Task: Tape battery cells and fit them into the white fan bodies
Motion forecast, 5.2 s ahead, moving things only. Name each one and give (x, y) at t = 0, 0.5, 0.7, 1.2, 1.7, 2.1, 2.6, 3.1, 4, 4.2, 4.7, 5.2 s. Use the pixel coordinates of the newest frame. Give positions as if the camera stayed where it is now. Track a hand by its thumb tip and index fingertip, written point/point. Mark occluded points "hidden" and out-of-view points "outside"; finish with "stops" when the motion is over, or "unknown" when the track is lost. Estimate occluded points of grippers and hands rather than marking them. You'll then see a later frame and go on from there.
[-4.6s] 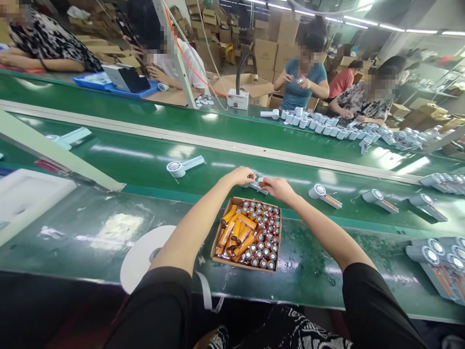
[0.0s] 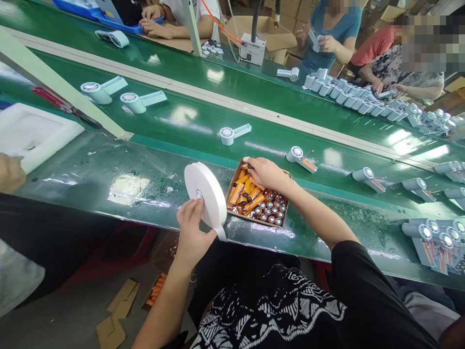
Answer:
white foam tape roll: (206, 195) (198, 192) (200, 192) (215, 196) (218, 196) (233, 205) (199, 212) (173, 197) stops
white fan body: (233, 134) (233, 134) (233, 134) (233, 134) (233, 134) (233, 134) (233, 134) (274, 139) (274, 150) (273, 150) (274, 150) (277, 150)
orange battery cell: hidden (252, 180) (272, 180) (263, 183) (262, 185) (295, 192) (368, 159) (345, 204) (298, 146) (286, 145) (286, 150) (287, 156)
left hand: (217, 220)/(204, 196) (199, 219)/(205, 197) (200, 219)/(210, 197) (206, 221)/(224, 204) (208, 219)/(229, 201) (243, 225)/(248, 209) (214, 238)/(215, 220) (260, 153)/(259, 151) (264, 153)/(262, 153) (269, 152)/(265, 152) (277, 150)/(272, 146) (191, 203)/(191, 187)
right hand: (249, 169)/(244, 164) (257, 181)/(262, 162) (272, 181)/(270, 165) (257, 186)/(254, 177) (260, 195)/(255, 176) (288, 196)/(296, 176) (356, 165)/(371, 147) (333, 208)/(337, 201) (285, 152)/(285, 143) (278, 154)/(275, 147) (272, 161)/(275, 154) (284, 161)/(279, 158)

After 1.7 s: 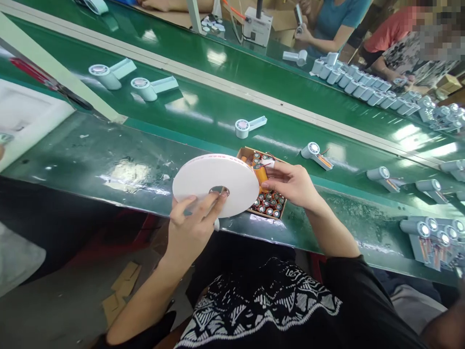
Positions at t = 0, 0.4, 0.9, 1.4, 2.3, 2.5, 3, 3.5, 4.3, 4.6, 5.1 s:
white foam tape roll: (216, 186) (231, 196) (196, 201) (169, 185) (169, 185) (169, 185) (169, 185) (173, 185) (189, 172) (154, 170) (184, 189)
white fan body: (248, 126) (248, 126) (248, 126) (270, 130) (273, 142) (273, 141) (275, 141) (279, 140) (310, 134) stops
orange battery cell: (261, 175) (296, 185) (377, 153) (347, 200) (302, 137) (289, 135) (289, 141) (289, 147) (327, 143) stops
left hand: (205, 209)/(226, 192) (241, 216)/(246, 201) (211, 227)/(212, 210) (261, 143)/(260, 141) (265, 143)/(264, 144) (270, 143)/(267, 142) (279, 141)/(274, 137) (189, 192)/(188, 176) (205, 200)/(193, 185) unknown
right hand: (259, 186)/(255, 166) (289, 189)/(298, 169) (363, 159)/(381, 140) (333, 203)/(338, 196) (288, 143)/(288, 133) (280, 145)/(277, 138) (274, 152)/(276, 145) (286, 152)/(281, 149) (221, 243)/(227, 238) (224, 229)/(229, 217) (256, 175)/(253, 174)

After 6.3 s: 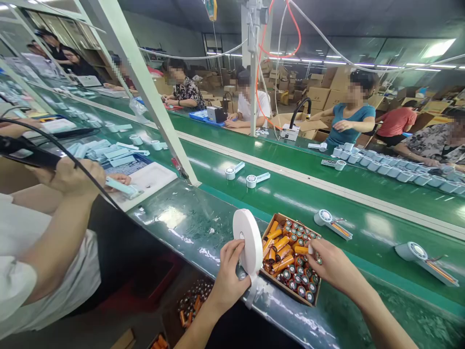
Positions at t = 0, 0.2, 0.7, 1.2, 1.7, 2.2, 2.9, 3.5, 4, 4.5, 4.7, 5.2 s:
white foam tape roll: (248, 242) (247, 243) (258, 241) (261, 243) (270, 260) (213, 236) (207, 237) hidden hidden (214, 236) (219, 233) (218, 230)
white fan body: (256, 179) (256, 179) (256, 179) (256, 179) (256, 179) (256, 179) (294, 199) (308, 199) (304, 200) (301, 201) stops
orange battery cell: (302, 250) (311, 256) (313, 251) (312, 236) (342, 244) (393, 295) (364, 240) hidden hidden (308, 205) stops
left hand: (246, 268)/(246, 244) (245, 268)/(246, 244) (246, 266)/(257, 245) (249, 262)/(269, 249) (282, 300)/(294, 280) (228, 233)/(228, 221) (284, 203)/(282, 201) (310, 192)/(300, 197) unknown
right hand: (311, 254)/(310, 259) (316, 260)/(314, 265) (308, 250)/(306, 238) (298, 249)/(294, 231) (327, 244)/(340, 235) (385, 299)/(405, 302) (350, 246)/(360, 237) (294, 207)/(294, 203) unknown

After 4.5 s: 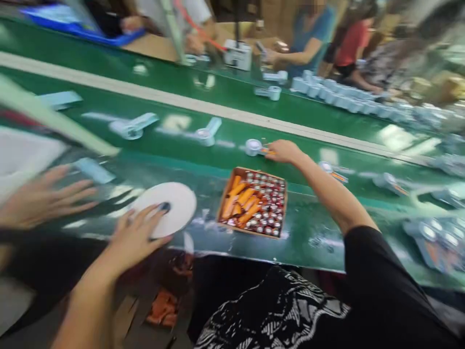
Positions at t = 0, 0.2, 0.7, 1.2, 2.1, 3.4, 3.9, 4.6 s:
white foam tape roll: (164, 209) (168, 205) (161, 204) (198, 207) (217, 206) (158, 219) stops
white fan body: (258, 148) (302, 159) stops
white fan body: (208, 133) (208, 133) (208, 133) (208, 133) (208, 133) (240, 145) (239, 148) (247, 151)
orange battery cell: (267, 151) (312, 163) stops
orange battery cell: hidden hidden (228, 206) (233, 189) (275, 180) (312, 176) (247, 144) hidden
left hand: (177, 228)/(172, 212) (178, 230)/(168, 212) (200, 226)/(178, 209) (200, 229)/(199, 216) (241, 229)/(233, 210) (238, 150)/(234, 144) (241, 150)/(237, 146) (252, 150)/(247, 148)
right hand: (262, 157)/(266, 159) (247, 182)/(245, 178) (236, 223)/(230, 219) (243, 201)/(240, 190) (267, 185)/(272, 165) (305, 181)/(315, 175) (238, 144)/(241, 143) (251, 157)/(252, 154)

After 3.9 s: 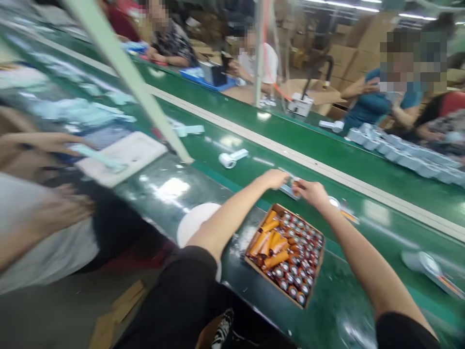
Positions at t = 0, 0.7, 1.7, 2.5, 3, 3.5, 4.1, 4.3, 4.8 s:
white foam tape roll: (198, 226) (198, 226) (212, 227) (226, 237) (236, 245) (240, 248) (296, 296) (304, 298) (265, 288)
white fan body: (286, 186) (292, 191) (311, 204) stops
orange battery cell: (296, 187) hidden (331, 212) stops
orange battery cell: hidden hidden hidden hidden (284, 246) (281, 243) (395, 285) (370, 281) (330, 287)
left hand: (285, 186)/(282, 181) (295, 188)/(290, 185) (211, 255)/(212, 234) unknown
right hand: (286, 182)/(288, 181) (293, 196)/(294, 192) (277, 264)/(270, 239) (278, 255)/(271, 251) (273, 266)/(282, 247) (273, 256)/(289, 258) (370, 280)/(372, 262) (379, 282)/(384, 275) (322, 289)/(328, 268)

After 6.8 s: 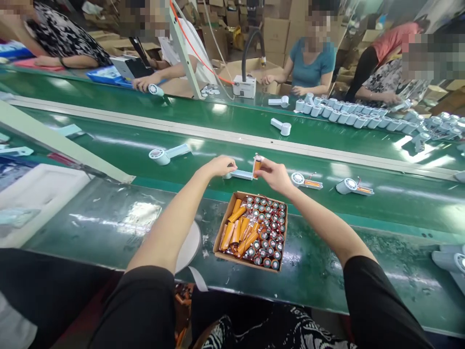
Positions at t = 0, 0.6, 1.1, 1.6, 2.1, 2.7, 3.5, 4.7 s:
white foam tape roll: (186, 242) hidden hidden (161, 262) (189, 250) (189, 249) (196, 248) (171, 250)
white fan body: (236, 174) (241, 176) (247, 180) stops
orange battery cell: (256, 168) (258, 175) (259, 182) stops
orange battery cell: hidden hidden hidden hidden hidden (229, 234) (233, 232) (331, 231)

